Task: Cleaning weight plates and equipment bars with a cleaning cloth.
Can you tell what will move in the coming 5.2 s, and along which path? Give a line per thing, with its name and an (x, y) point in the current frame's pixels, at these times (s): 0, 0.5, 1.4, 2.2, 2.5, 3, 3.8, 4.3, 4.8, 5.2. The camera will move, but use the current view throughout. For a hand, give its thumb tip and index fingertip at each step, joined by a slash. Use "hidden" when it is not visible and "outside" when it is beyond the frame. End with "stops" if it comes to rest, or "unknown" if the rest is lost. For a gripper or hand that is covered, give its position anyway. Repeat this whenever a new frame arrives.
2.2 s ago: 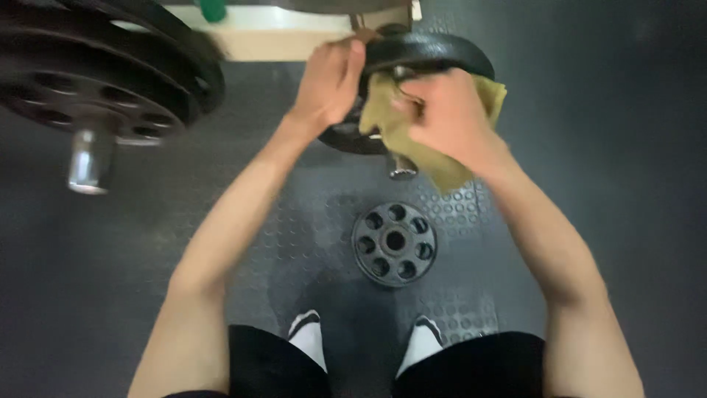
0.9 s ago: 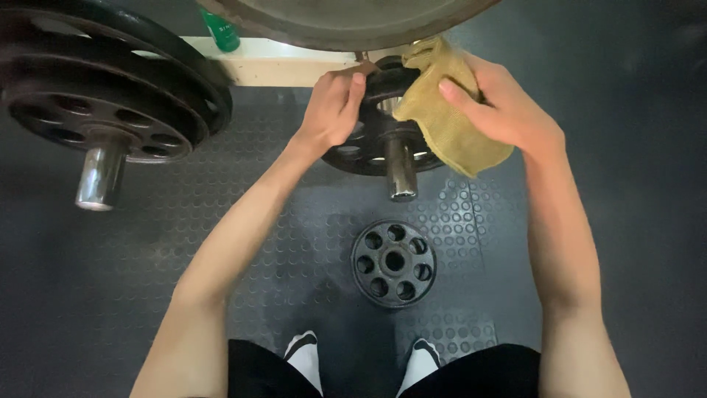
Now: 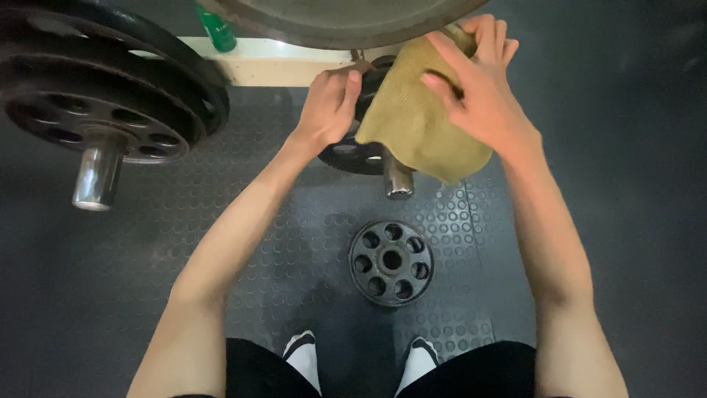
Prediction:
yellow-green cleaning cloth: (425, 111) (415, 121) (426, 106) (434, 102) (451, 108) (437, 97) (519, 72) (430, 98) (434, 95) (451, 101)
left hand: (358, 69)/(371, 66) (358, 67)/(372, 65) (371, 67)/(367, 71) (368, 66)/(370, 63) (365, 65)/(362, 69) (363, 63)/(360, 73) stops
right hand: (425, 91)/(429, 44) (421, 68)/(415, 49) (403, 113)/(420, 61) (406, 108)/(410, 52) (474, 67)/(489, 37) (406, 121)/(442, 53) (595, 17)/(575, 12) (441, 117)/(414, 53) (411, 109)/(430, 67) (403, 133)/(418, 82)

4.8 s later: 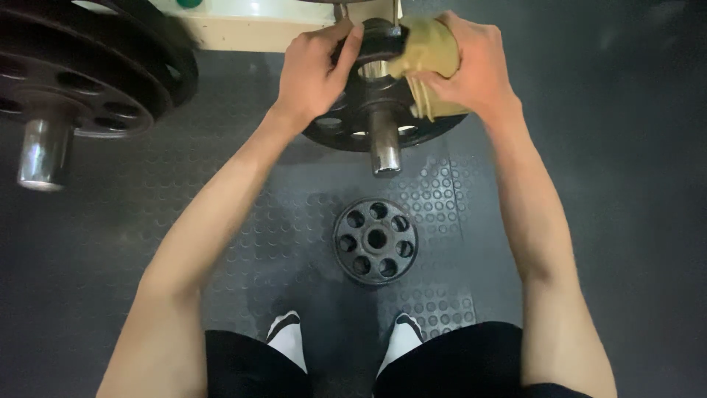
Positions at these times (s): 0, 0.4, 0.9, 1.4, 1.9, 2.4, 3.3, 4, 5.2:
yellow-green cleaning cloth: (433, 64) (451, 71) (428, 76) (428, 79) (420, 79) (425, 81) (466, 87) (448, 73) (444, 74)
left hand: (358, 32)/(352, 42) (360, 30)/(356, 40) (361, 31)/(360, 36) (359, 30)/(360, 29) (359, 31)/(359, 33) (358, 35)/(353, 44) (350, 34)/(338, 57) (345, 35)/(334, 59) (338, 36)/(331, 58)
right hand: (408, 79)/(430, 32) (399, 106)/(417, 48) (393, 96)/(437, 15) (412, 81)/(435, 20) (422, 68)/(437, 22) (410, 77)/(437, 36) (438, 80)/(428, 36) (451, 46)/outside (416, 118)/(426, 79)

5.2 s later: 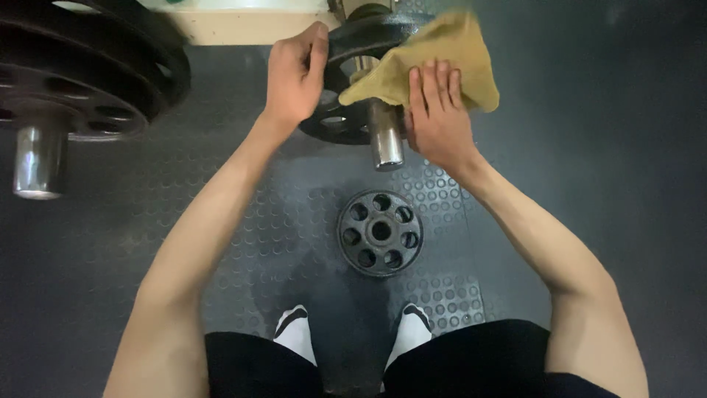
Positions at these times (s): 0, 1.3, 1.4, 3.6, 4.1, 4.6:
yellow-green cleaning cloth: (436, 64) (414, 78) (402, 79) (414, 55) (422, 55) (421, 58)
left hand: (323, 29)/(318, 52) (298, 47)/(301, 61) (291, 71)/(290, 61) (366, 71)/(355, 16) (368, 70)/(358, 15) (368, 66)/(355, 8)
right hand: (410, 111)/(418, 70) (387, 118)/(387, 95) (383, 118)/(385, 98) unknown

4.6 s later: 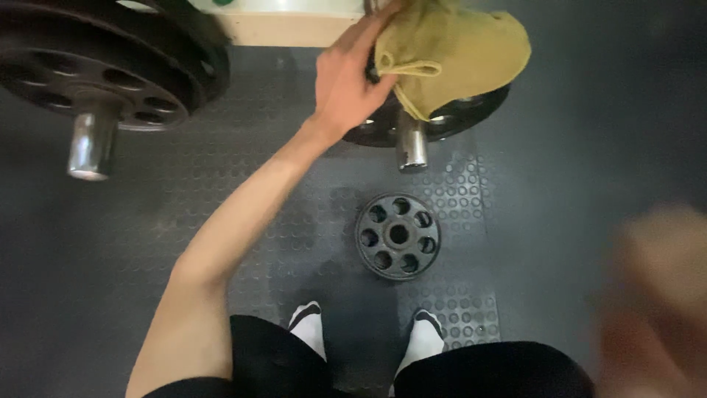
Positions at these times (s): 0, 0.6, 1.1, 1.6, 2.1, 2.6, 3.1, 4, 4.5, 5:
yellow-green cleaning cloth: (453, 57) (425, 54) (421, 60) (418, 70) (439, 70) (436, 68) (456, 62) (441, 115) (486, 78) (515, 54)
left hand: (400, 64)/(392, 7) (378, 61)/(381, 46) (359, 38)/(361, 49) (375, 32)/(359, 61) (373, 33)/(361, 56) (372, 34)/(372, 48) (353, 22)/(380, 32) (349, 29)/(368, 51) (355, 24)/(388, 40) (352, 23)/(375, 36)

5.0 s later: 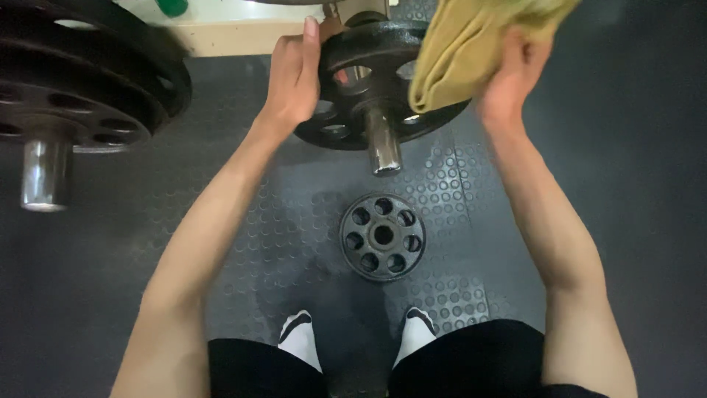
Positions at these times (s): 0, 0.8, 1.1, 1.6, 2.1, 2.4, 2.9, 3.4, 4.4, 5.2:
yellow-green cleaning cloth: (475, 44) (411, 72) (423, 71) (448, 92) (436, 103) (422, 103) (500, 91) (431, 65) (533, 42) (406, 79)
left hand: (306, 24)/(334, 36) (307, 28)/(327, 42) (316, 27)/(345, 45) (333, 36)/(343, 43) (334, 38)/(345, 53) (333, 34)/(339, 57) (316, 39)/(319, 55) (281, 88)/(293, 84) (345, 41)/(339, 44) (344, 43)/(340, 46)
right hand: (488, 39)/(495, 22) (389, 72)/(396, 5) (408, 74)/(416, 14) (409, 125)/(416, 84) (399, 118)/(419, 75) (430, 81)/(416, 74) (554, 88)/(544, 68) (416, 77)/(441, 19) (530, 31)/(532, 8) (422, 67)/(416, 19)

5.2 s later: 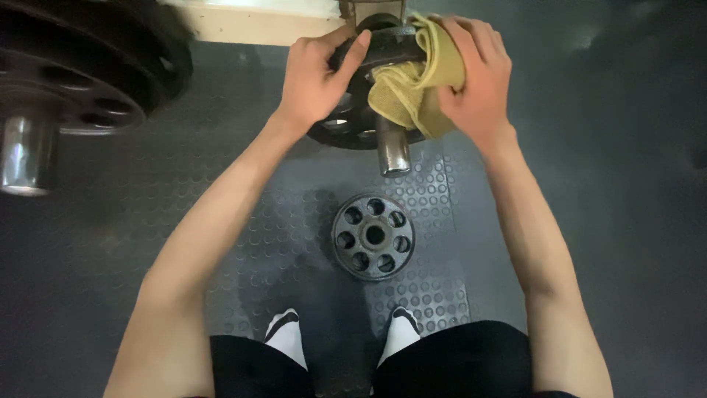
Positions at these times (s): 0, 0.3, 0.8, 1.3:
yellow-green cleaning cloth: (422, 80) (430, 85) (436, 88) (457, 65)
left hand: (366, 37)/(359, 39) (367, 36)/(357, 39) (364, 43)/(349, 54) (335, 37)/(321, 60)
right hand: (439, 70)/(441, 21) (403, 94)/(450, 37) (434, 78)/(443, 27) (490, 11)/(488, 2)

